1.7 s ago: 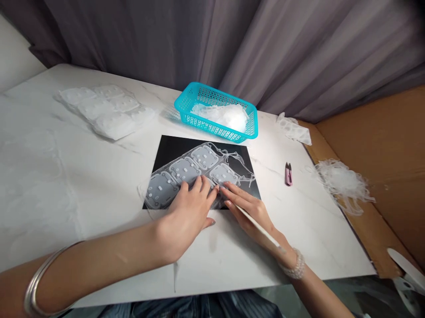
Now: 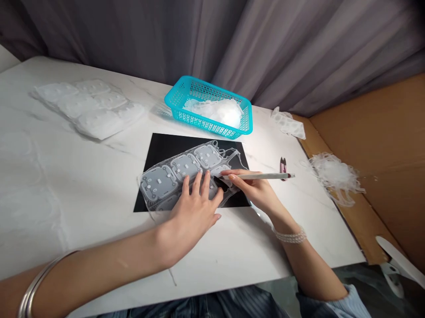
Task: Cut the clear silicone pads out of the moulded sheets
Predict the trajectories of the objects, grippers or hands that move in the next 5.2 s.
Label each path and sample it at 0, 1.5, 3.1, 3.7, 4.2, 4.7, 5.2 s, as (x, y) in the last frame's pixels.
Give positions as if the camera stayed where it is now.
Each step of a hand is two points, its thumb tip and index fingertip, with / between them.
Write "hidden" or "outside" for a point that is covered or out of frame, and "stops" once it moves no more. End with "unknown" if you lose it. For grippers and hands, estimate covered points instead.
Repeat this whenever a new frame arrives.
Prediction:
white craft knife: (259, 177) (286, 179) (290, 223) (299, 209) (264, 180) (260, 227) (251, 232)
moulded silicone sheet: (187, 179) (188, 180) (206, 186) (219, 173) (220, 169) stops
clear silicone pad: (221, 175) (228, 185) (204, 223) (223, 198) (223, 190) stops
clear silicone pad: (208, 155) (208, 155) (236, 198) (243, 184) (244, 181) stops
clear silicone pad: (185, 167) (185, 167) (221, 160) (230, 163) stops
left hand: (218, 212)/(221, 187) (225, 204)/(231, 182) (217, 132)/(221, 132) (210, 217)/(214, 194) (205, 214)/(214, 197) (208, 219)/(212, 202) (206, 218)/(210, 203)
right hand: (231, 175)/(223, 173) (257, 169)/(246, 167) (249, 195)/(271, 200) (264, 180)/(243, 176) (239, 167)/(232, 165) (225, 209)/(214, 204) (222, 209)/(211, 205)

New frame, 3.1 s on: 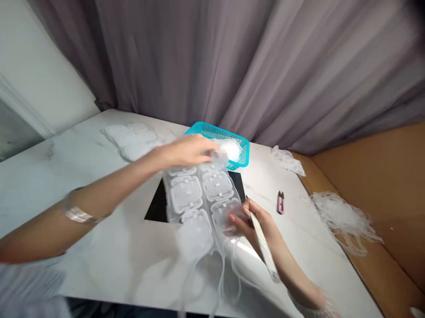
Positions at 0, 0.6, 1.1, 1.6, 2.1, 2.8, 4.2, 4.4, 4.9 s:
white craft knife: (262, 240) (276, 232) (252, 206) (241, 244) (234, 249) (232, 271) (316, 229) (292, 264) (251, 224)
moulded silicone sheet: (203, 205) (216, 197) (218, 193) (216, 192) (216, 191) (217, 192) (220, 194) (219, 191) (219, 191)
clear silicone pad: (196, 233) (217, 218) (217, 211) (217, 211) (217, 211) (217, 211) (257, 203) (220, 217) (215, 213)
clear silicone pad: (227, 219) (238, 210) (239, 208) (240, 206) (240, 206) (240, 206) (240, 206) (240, 206) hidden
clear silicone pad: (218, 185) (226, 189) (229, 191) stops
left hand: (214, 163)/(217, 163) (203, 235)/(210, 215) (200, 231)/(209, 217) (201, 236)/(207, 222) (200, 235)/(205, 223) (200, 235)/(209, 223) (213, 228)/(217, 226) (221, 195)/(233, 220) (222, 215)/(221, 222)
right hand: (232, 213)/(250, 220) (248, 204)/(235, 200) (231, 193)/(227, 191) (216, 227)/(207, 222) (214, 228)/(205, 222) (216, 237)/(207, 225) (286, 207)/(279, 200) (245, 227)/(234, 222) (230, 213)/(239, 218)

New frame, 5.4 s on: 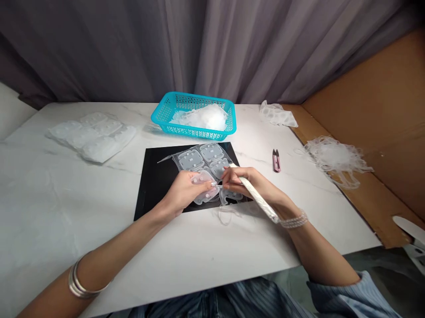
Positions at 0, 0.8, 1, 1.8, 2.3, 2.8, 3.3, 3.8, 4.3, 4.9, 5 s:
white craft knife: (255, 194) (258, 214) (257, 207) (261, 207) (250, 214) (259, 215) (249, 215) (254, 213) (255, 208) (256, 119) (231, 101)
clear silicone pad: (205, 186) (198, 188) (200, 191) (207, 191) (205, 195) (205, 191) (209, 192) (211, 192) (212, 194) (227, 122) (212, 112)
left hand: (218, 183)/(212, 190) (209, 185)/(212, 178) (211, 189)/(214, 177) (210, 190)/(218, 185) (214, 196)/(212, 201) (213, 192)/(214, 192) (212, 195)/(215, 194) (217, 198)/(215, 185) (213, 193)/(215, 192) (186, 168)/(191, 159) (183, 168)/(186, 157)
right hand: (225, 186)/(240, 189) (217, 189)/(240, 195) (215, 188)/(238, 193) (220, 187)/(246, 192) (217, 191)/(240, 195) (220, 191)/(246, 195) (218, 191)/(240, 195) (221, 189)/(242, 193) (221, 187)/(240, 188) (232, 116)/(246, 117) (225, 105)/(236, 103)

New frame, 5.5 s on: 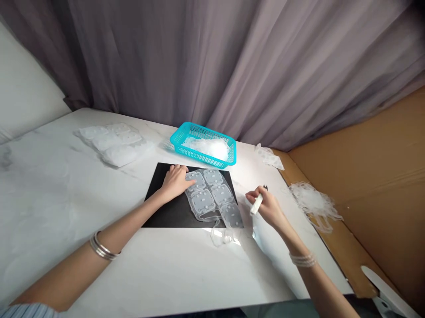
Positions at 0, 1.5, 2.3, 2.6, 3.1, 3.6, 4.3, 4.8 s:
white craft knife: (257, 203) (232, 184) (223, 187) (220, 190) (218, 205) (205, 213) (262, 188) (253, 192)
moulded silicone sheet: (212, 197) (196, 210) (189, 213) (188, 214) (187, 214) (188, 213) (189, 208) (185, 208)
clear silicone pad: (231, 216) (213, 188) (204, 183) (204, 183) (204, 183) (204, 183) (225, 182) (204, 188)
clear silicone pad: (222, 193) (193, 194) hidden hidden hidden hidden hidden hidden
left hand: (194, 179)/(189, 173) (168, 265)/(168, 272) (186, 199)/(199, 194) (186, 199)/(199, 194) (185, 199)/(199, 193) (185, 199)/(197, 194) (183, 200)/(200, 193) (198, 173)/(207, 193)
right hand: (247, 194)/(257, 197) (222, 168)/(222, 176) (204, 185)/(205, 194) (203, 187)/(202, 193) (204, 196)/(202, 200) (200, 197)/(196, 197) (241, 181)/(240, 176) (226, 183)/(219, 179)

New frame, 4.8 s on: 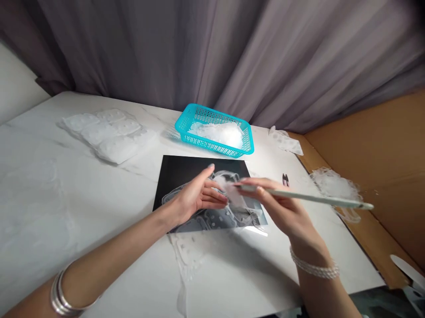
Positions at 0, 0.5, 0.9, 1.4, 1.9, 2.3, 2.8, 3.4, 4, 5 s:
white craft knife: (305, 198) (251, 210) (264, 194) (282, 212) (247, 231) (292, 221) (298, 213) (297, 212) (286, 162) (281, 206)
clear silicone pad: (230, 190) (216, 205) (202, 179) (214, 188) (214, 185) (228, 188) (229, 187) (229, 186) (279, 141) (278, 139)
clear silicone pad: hidden hidden hidden hidden hidden hidden hidden hidden (210, 194) (216, 188)
left hand: (217, 169)/(227, 191) (227, 202)/(234, 195) (212, 167)/(218, 166) (223, 175)/(234, 171) (216, 173)/(226, 167) (221, 183)/(220, 182) (221, 179)/(225, 181) (219, 183)/(224, 178) (203, 165)/(207, 164) (202, 179)/(202, 182)
right hand: (261, 183)/(248, 177) (219, 191)/(239, 196) (245, 176)/(259, 185) (238, 185)/(258, 195) (226, 207)/(243, 223) (250, 182)/(270, 198) (252, 182)/(271, 196) (253, 181)/(271, 195) (277, 140)/(285, 153) (261, 192)/(274, 200)

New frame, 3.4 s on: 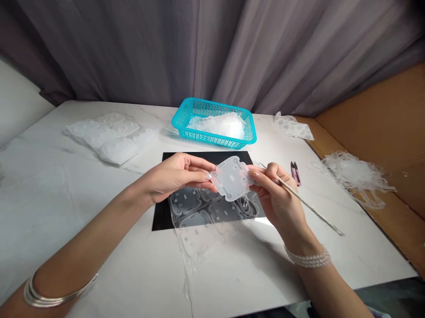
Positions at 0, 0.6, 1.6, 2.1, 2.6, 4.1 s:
white craft knife: (302, 200) (289, 147) (287, 195) (291, 176) (234, 177) (228, 199)
moulded silicone sheet: (208, 204) (208, 204) (210, 204) (212, 199) (206, 196) (204, 194)
clear silicone pad: (232, 178) (283, 127) stops
clear silicone pad: hidden (209, 187) (216, 181) (214, 176) (208, 170) (208, 170)
left hand: (215, 175)/(221, 170) (199, 158)/(204, 157) (201, 173)/(202, 176) (196, 191)/(207, 182) (186, 202)/(207, 187) (192, 203)/(204, 189)
right hand: (252, 171)/(273, 184) (277, 125)/(287, 137) (264, 182)/(278, 189) (263, 162)/(247, 164) (208, 177)/(206, 182) (208, 185)/(202, 182)

